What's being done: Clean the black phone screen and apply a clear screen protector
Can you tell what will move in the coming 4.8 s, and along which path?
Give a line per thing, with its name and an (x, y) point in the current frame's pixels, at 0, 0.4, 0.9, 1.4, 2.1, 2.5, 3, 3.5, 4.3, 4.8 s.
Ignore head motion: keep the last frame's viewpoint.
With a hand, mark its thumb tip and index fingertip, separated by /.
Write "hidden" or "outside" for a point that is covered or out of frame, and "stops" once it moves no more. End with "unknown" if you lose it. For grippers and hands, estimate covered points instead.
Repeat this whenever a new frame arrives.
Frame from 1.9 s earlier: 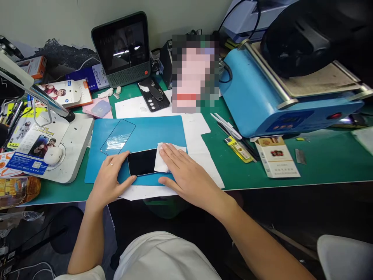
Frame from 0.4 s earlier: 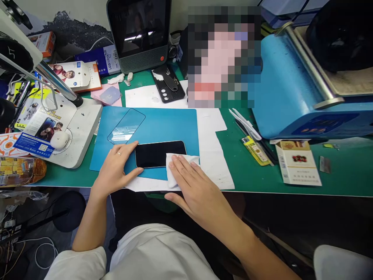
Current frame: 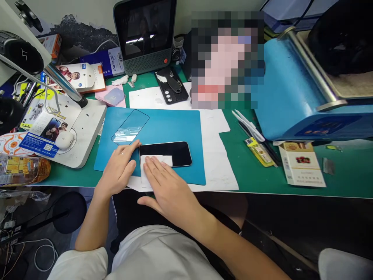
white cleaning cloth: (153, 168) (172, 169) (149, 153) (147, 160) (151, 153) (154, 152) (167, 161) (176, 160) (182, 151) (187, 155)
left hand: (134, 159)/(141, 140) (134, 160)/(141, 142) (135, 160)/(139, 139) (133, 161)/(139, 140) (137, 162)/(141, 141) (136, 162)/(141, 141) (136, 162)/(141, 141) (139, 162)/(140, 139) (141, 164)/(140, 138) (143, 165)/(141, 140)
right hand: (136, 200)/(142, 164) (164, 198)/(165, 164) (136, 184)/(142, 150) (131, 189)/(137, 155) (135, 184)/(143, 151) (139, 182)/(147, 150) (150, 187)/(156, 154) (160, 182)/(165, 151) (168, 172)/(172, 144) (175, 173)/(179, 144)

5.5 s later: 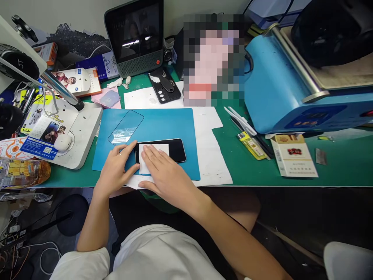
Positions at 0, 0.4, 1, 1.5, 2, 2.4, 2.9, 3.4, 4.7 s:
white cleaning cloth: (152, 156) (167, 145) (171, 158) (143, 155) (175, 151) (175, 157) (177, 157) (180, 156) (172, 158)
left hand: (139, 163)/(138, 141) (140, 163)/(138, 140) (139, 162)/(137, 141) (128, 159)/(133, 140) (130, 159)/(134, 141) (135, 161)/(136, 142) stops
right hand: (139, 184)/(141, 153) (158, 163)/(158, 138) (159, 184)/(162, 151) (126, 189)/(134, 151) (160, 174)/(171, 142) (159, 182)/(171, 147) (161, 188)/(173, 149) (165, 181)/(177, 146) (157, 183)/(160, 149)

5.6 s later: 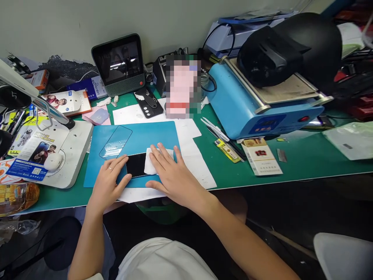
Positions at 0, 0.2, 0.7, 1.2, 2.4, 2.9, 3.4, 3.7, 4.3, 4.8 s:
white cleaning cloth: (155, 160) (156, 160) (155, 161) (151, 163) (133, 165) (156, 154) (165, 130) stops
clear black-edged screen protector: (116, 142) (116, 142) (116, 142) (116, 142) (116, 142) (118, 144) (119, 143) (123, 145) (169, 175) (147, 163)
left hand: (129, 174)/(130, 157) (129, 174)/(130, 157) (129, 174)/(130, 157) (130, 176)/(128, 156) (119, 170)/(120, 155) (118, 160)/(106, 142) (116, 159)/(109, 141) (116, 163)/(110, 138) (136, 174)/(150, 178) (131, 181)/(126, 146)
right hand: (143, 184)/(147, 153) (146, 187)/(148, 156) (144, 190)/(147, 157) (137, 195)/(141, 161) (124, 193)/(124, 165) (159, 153)/(146, 147) (159, 150)/(154, 138) (163, 151)/(160, 130) (160, 157)/(150, 184) (162, 171)/(153, 150)

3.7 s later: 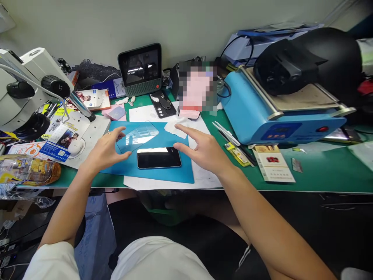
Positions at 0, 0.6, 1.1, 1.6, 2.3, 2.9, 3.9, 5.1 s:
clear black-edged screen protector: (138, 136) (178, 164) (158, 154) (158, 158) stops
left hand: (129, 152)/(127, 129) (147, 160)/(160, 164) (141, 168)/(140, 137) (146, 169)/(145, 148) (148, 171)/(147, 151) stops
right hand: (174, 143)/(173, 126) (171, 146)/(158, 173) (171, 163)/(164, 144) (162, 166)/(154, 147) (169, 167)/(159, 144) (169, 166)/(157, 148) (171, 167)/(159, 154) (170, 166)/(158, 154)

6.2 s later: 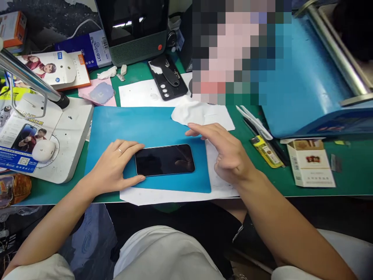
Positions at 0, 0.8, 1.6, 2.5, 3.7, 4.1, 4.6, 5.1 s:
right hand: (228, 166)/(184, 125) (191, 150)/(186, 132) (194, 170)/(185, 146) stops

